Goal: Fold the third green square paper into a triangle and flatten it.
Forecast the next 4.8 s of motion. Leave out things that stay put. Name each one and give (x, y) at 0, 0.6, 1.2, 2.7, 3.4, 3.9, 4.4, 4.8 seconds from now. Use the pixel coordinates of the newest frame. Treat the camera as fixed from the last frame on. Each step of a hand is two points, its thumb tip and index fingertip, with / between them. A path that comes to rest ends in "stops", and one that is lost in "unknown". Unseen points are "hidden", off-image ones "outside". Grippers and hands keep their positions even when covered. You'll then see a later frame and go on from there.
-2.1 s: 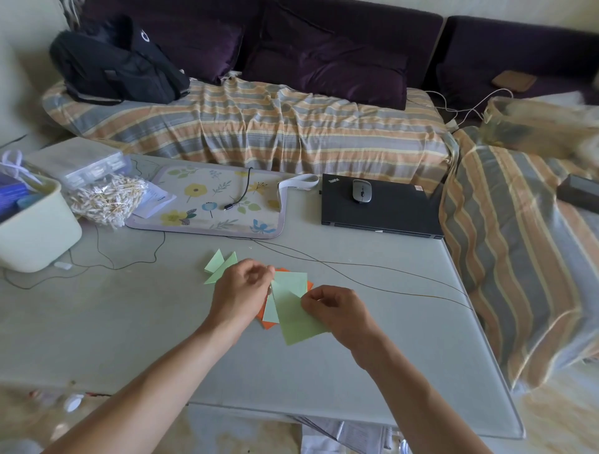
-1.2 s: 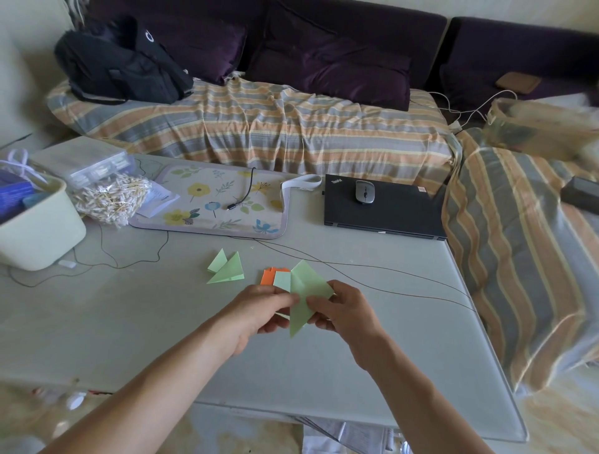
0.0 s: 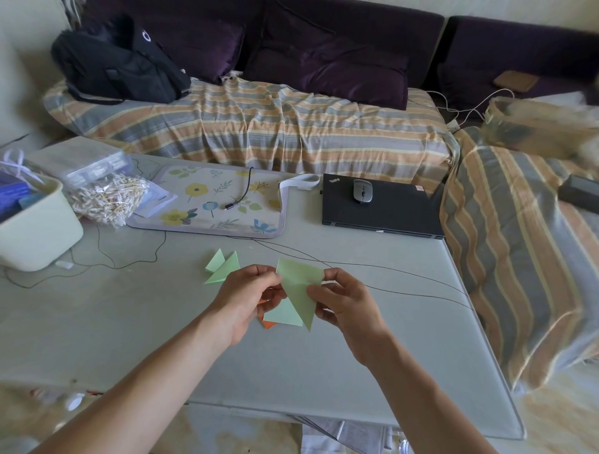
green square paper: (299, 288) (305, 293) (302, 310) (298, 308) (306, 308) (306, 317) (304, 329) (306, 323)
left hand: (280, 280)/(282, 278) (277, 266)/(288, 273) (299, 289)/(297, 288) (288, 274)/(289, 276) (299, 283)/(300, 282) (301, 286)/(301, 289) (304, 300)/(300, 315) (302, 303)/(303, 312)
right hand: (309, 291)/(313, 285) (321, 288)/(306, 284) (308, 287)/(304, 296) (306, 290)/(304, 300) (309, 287)/(310, 293) (305, 291)/(308, 298) (305, 290)/(303, 297) (307, 283)/(308, 298)

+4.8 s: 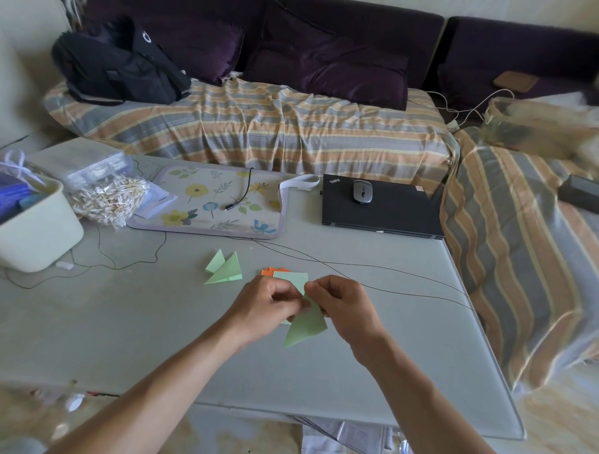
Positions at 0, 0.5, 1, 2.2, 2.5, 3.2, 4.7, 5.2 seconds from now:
green square paper: (306, 324) (303, 307) (301, 316) (300, 321) (301, 330) (308, 325) (299, 309) (308, 325)
left hand: (302, 304)/(303, 313) (300, 304)/(307, 280) (302, 298)/(294, 289) (295, 292)/(298, 294) (292, 297)/(294, 302) (298, 301)/(299, 297) (289, 285)/(287, 288) (297, 294)/(295, 298)
right hand: (307, 284)/(307, 298) (315, 289)/(306, 280) (302, 277)/(298, 296) (305, 292)/(302, 299) (308, 299)/(307, 299) (307, 298)/(306, 300) (309, 297)/(302, 303) (302, 297)/(304, 306)

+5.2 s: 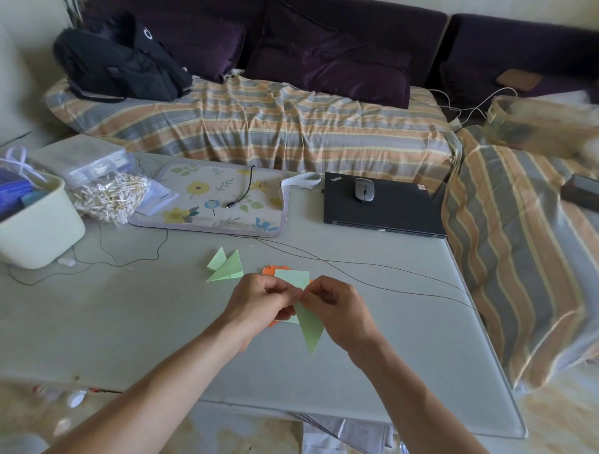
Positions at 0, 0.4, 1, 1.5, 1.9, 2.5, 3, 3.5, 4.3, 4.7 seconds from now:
green square paper: (310, 323) (309, 323) (308, 317) (306, 319) (302, 311) (301, 304) (293, 290) (294, 302) (300, 301) (309, 293)
left hand: (299, 292)/(297, 296) (294, 290)/(295, 299) (292, 285)/(294, 294) (294, 292)/(298, 298) (289, 286)/(292, 291) (286, 283)/(287, 286) (274, 275)/(280, 274) (293, 284)/(299, 282) (291, 288)/(292, 287) (295, 290)/(292, 289)
right hand: (304, 295)/(306, 303) (304, 295)/(305, 302) (305, 292)/(306, 298) (306, 296)/(308, 301) (309, 294)/(311, 300) (319, 291)/(315, 297) (306, 291)/(309, 287) (312, 295)/(303, 295) (310, 286)/(311, 285) (305, 298)/(305, 300)

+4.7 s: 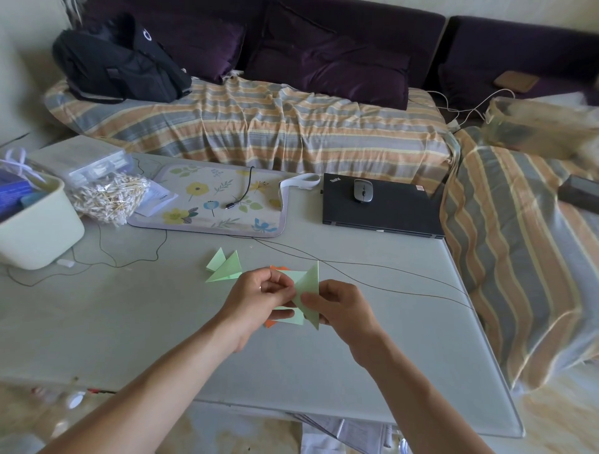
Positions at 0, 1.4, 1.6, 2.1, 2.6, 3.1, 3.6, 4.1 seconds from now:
green square paper: (308, 293) (278, 282) (279, 284) (282, 292) (288, 296) (287, 297) (288, 296) (290, 301)
left hand: (294, 291)/(291, 290) (301, 290)/(299, 288) (303, 293)/(300, 291) (296, 281)/(293, 282) (299, 281)/(298, 285) (288, 271)/(284, 278) (280, 267)/(282, 272) (298, 284)/(301, 286)

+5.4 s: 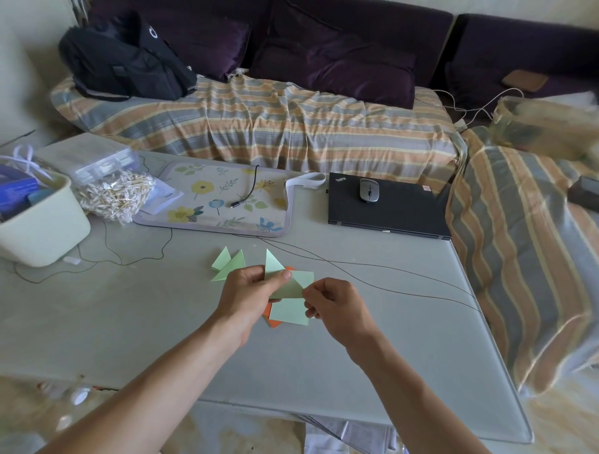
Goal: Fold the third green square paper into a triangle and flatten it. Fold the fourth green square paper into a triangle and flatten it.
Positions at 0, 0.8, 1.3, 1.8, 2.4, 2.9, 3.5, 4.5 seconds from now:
green square paper: (281, 282) (244, 274) (224, 267) stops
green square paper: (290, 309) (290, 309) (290, 309) (276, 286) (269, 289) (294, 294) (327, 300) (317, 296)
left hand: (287, 272)/(288, 276) (241, 300)/(242, 297) (231, 292)/(239, 290) (235, 295)/(243, 292) (265, 298)/(264, 299) (284, 284)/(291, 289) (299, 276)/(309, 281) (314, 267)/(322, 278)
right hand: (309, 294)/(305, 302) (274, 290)/(269, 298) (242, 274)/(245, 288) (285, 292)/(305, 284) (280, 296)/(288, 276) (313, 285)/(319, 280) (332, 288)/(337, 296) (322, 300)/(323, 291)

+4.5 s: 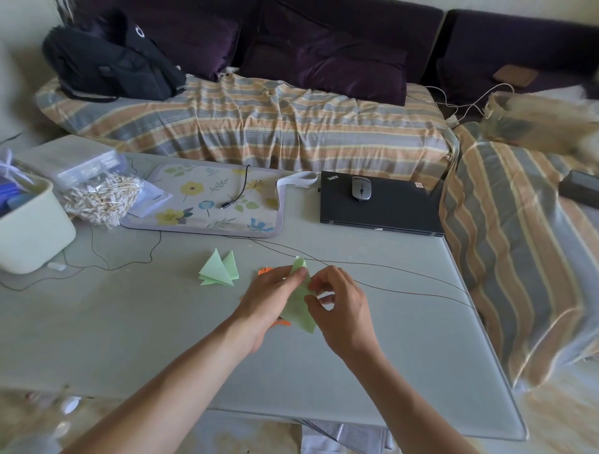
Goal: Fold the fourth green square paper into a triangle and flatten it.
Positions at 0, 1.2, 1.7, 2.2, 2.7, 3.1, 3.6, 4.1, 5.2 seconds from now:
green square paper: (299, 300) (294, 303) (302, 304) (296, 307) (287, 309) (292, 311) (294, 305) (300, 304) (303, 305)
left hand: (303, 267)/(312, 279) (296, 283)/(289, 261) (306, 284)/(297, 275) (290, 292)/(300, 292) (285, 294)/(294, 293) (283, 288)/(305, 293) (302, 284)/(305, 286) (301, 279)/(311, 275) (304, 282)/(311, 276)
right hand: (313, 302)/(314, 292) (313, 285)/(317, 274) (313, 283)/(313, 286) (308, 307)/(309, 298) (299, 307)/(305, 306) (310, 299)/(313, 303) (310, 288)/(320, 283) (316, 280)/(318, 291) (330, 270)/(325, 283)

